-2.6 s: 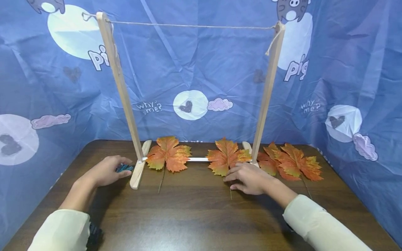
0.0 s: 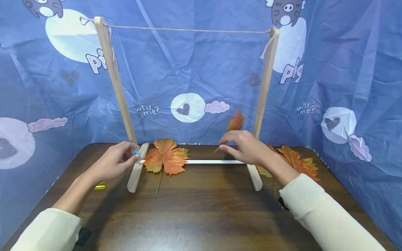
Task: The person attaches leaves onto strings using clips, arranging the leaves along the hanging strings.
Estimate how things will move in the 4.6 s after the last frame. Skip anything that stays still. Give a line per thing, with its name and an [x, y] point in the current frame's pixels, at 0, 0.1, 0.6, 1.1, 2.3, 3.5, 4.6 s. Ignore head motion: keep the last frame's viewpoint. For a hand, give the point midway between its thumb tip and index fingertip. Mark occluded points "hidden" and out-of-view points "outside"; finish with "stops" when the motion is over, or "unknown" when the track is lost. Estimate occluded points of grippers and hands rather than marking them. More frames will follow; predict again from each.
orange maple leaf: [236, 123] [239, 120] [222, 124] [231, 127] [229, 103] [234, 102] [236, 97]
blue clothespin: [136, 152] [139, 148] [159, 125] [179, 92] [226, 17] [240, 33] [240, 38]
left hand: [142, 153] [144, 149] [162, 124] [181, 93] [227, 8] [238, 27] [238, 33]
right hand: [217, 146] [217, 141] [222, 117] [226, 98] [230, 68] [233, 68] [234, 63]

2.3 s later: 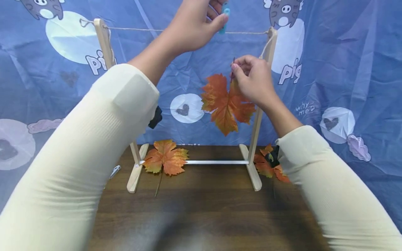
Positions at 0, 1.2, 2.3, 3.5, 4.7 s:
orange maple leaf: [227, 103] [232, 102] [235, 98] [233, 93] [233, 93]
blue clothespin: [224, 19] [239, 35] stops
left hand: [225, 10] [237, 29] [236, 34] [194, 29] [137, 140]
right hand: [229, 69] [231, 69] [233, 64] [229, 73] [180, 143]

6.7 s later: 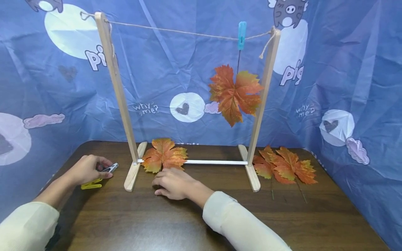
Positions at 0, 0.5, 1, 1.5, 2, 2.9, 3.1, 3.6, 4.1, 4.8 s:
orange maple leaf: [164, 155] [168, 154] [175, 147] [184, 133] [198, 148] [197, 121] [196, 115] [189, 102] [202, 98] [209, 101]
pale grey clothespin: [111, 168] [114, 167] [116, 161] [124, 157] [134, 148] [151, 119] [154, 110] [155, 80] [154, 55] [181, 13]
left hand: [116, 169] [117, 167] [119, 160] [124, 155] [136, 147] [156, 119] [158, 112] [159, 80] [159, 53] [182, 11]
right hand: [155, 186] [159, 184] [162, 174] [167, 153] [175, 128] [192, 90] [195, 84] [197, 66] [197, 54] [204, 59]

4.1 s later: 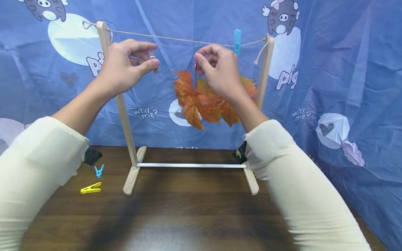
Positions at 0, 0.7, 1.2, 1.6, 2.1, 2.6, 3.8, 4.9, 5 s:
orange maple leaf: [200, 102] [206, 105] [207, 105] [209, 105] [212, 106] [213, 105] [216, 106] [213, 102] [213, 102]
pale grey clothespin: [153, 61] [178, 23] [202, 22] [206, 35] [206, 39] [207, 46] [210, 49] [210, 45] [210, 45]
left hand: [158, 59] [180, 20] [201, 18] [206, 28] [207, 33] [208, 39] [211, 41] [189, 41] [184, 47]
right hand: [194, 60] [202, 64] [204, 66] [205, 67] [204, 71] [205, 69] [206, 69] [221, 68] [225, 69]

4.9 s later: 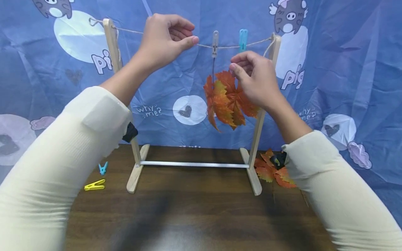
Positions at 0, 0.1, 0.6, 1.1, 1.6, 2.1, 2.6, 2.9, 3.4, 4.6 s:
orange maple leaf: [287, 174] [287, 174] [287, 174] [287, 174] [287, 174] [287, 174] [287, 174] [293, 168] [291, 168] [281, 158]
yellow clothespin: [95, 185] [95, 185] [95, 185] [95, 185] [95, 185] [95, 185] [95, 185] [100, 182] [99, 184] [112, 167]
left hand: [195, 39] [190, 45] [163, 76] [128, 110] [109, 143] [104, 160] [104, 174] [107, 181] [111, 182] [117, 166]
right hand: [227, 67] [231, 68] [253, 88] [279, 118] [287, 148] [295, 167] [293, 182] [292, 183] [295, 183] [283, 174]

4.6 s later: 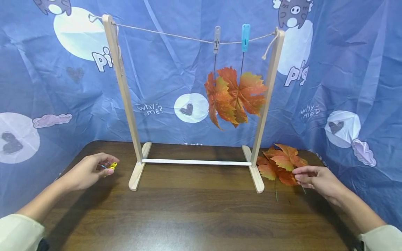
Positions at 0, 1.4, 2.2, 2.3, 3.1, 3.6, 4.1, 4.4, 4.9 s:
orange maple leaf: [286, 158] [242, 164] [215, 155] [214, 157] [197, 138] [193, 125] [193, 120] [194, 115] [196, 114]
yellow clothespin: [112, 166] [141, 152] [156, 128] [156, 122] [162, 80] [172, 51] [179, 23] [185, 19] [188, 29]
left hand: [119, 164] [146, 152] [161, 126] [161, 121] [166, 76] [175, 47] [182, 18] [185, 12] [189, 22]
right hand: [286, 172] [231, 152] [201, 136] [199, 134] [189, 110] [188, 97] [187, 88] [189, 84] [190, 82]

